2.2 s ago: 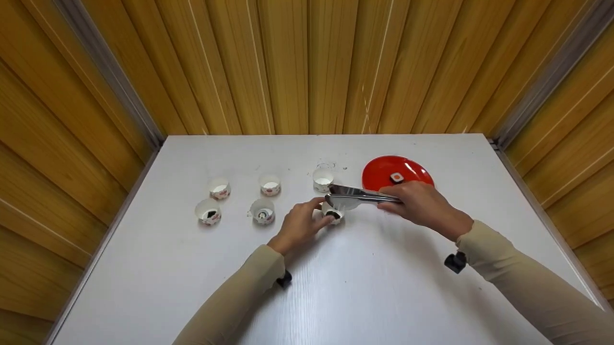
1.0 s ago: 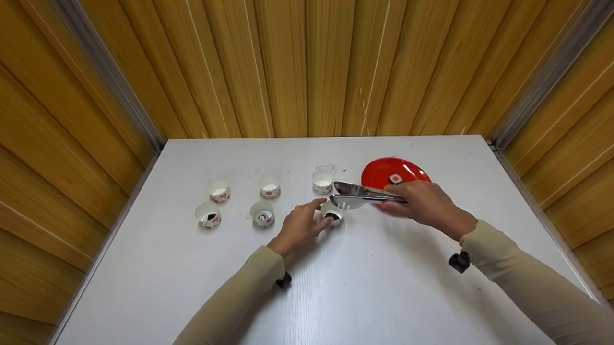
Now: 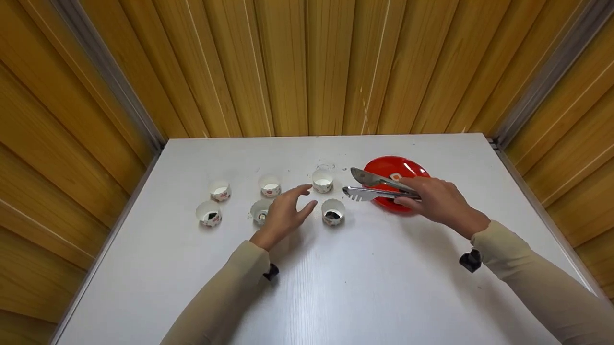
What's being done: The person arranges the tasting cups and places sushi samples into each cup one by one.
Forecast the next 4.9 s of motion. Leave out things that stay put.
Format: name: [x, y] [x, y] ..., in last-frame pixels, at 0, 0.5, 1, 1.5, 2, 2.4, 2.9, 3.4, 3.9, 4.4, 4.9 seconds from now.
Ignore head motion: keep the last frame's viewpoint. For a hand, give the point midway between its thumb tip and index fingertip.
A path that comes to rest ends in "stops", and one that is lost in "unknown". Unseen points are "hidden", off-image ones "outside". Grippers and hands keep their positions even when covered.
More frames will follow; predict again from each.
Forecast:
metal serving tongs: [382, 188] [394, 187] [405, 188] [413, 190] [416, 190] [418, 190] [421, 190] [421, 190] [422, 190] [418, 187] [405, 177]
red-topped sushi piece: hidden [399, 197] [399, 197] [399, 197] [399, 197] [399, 197] [399, 197] [399, 197] [400, 196] [398, 193] [388, 177]
left hand: [319, 197] [297, 189] [266, 179] [241, 175] [221, 177] [220, 184] [222, 189] stops
right hand: [402, 197] [415, 197] [426, 200] [432, 200] [436, 201] [437, 202] [440, 202] [440, 201] [441, 202] [437, 198] [426, 185]

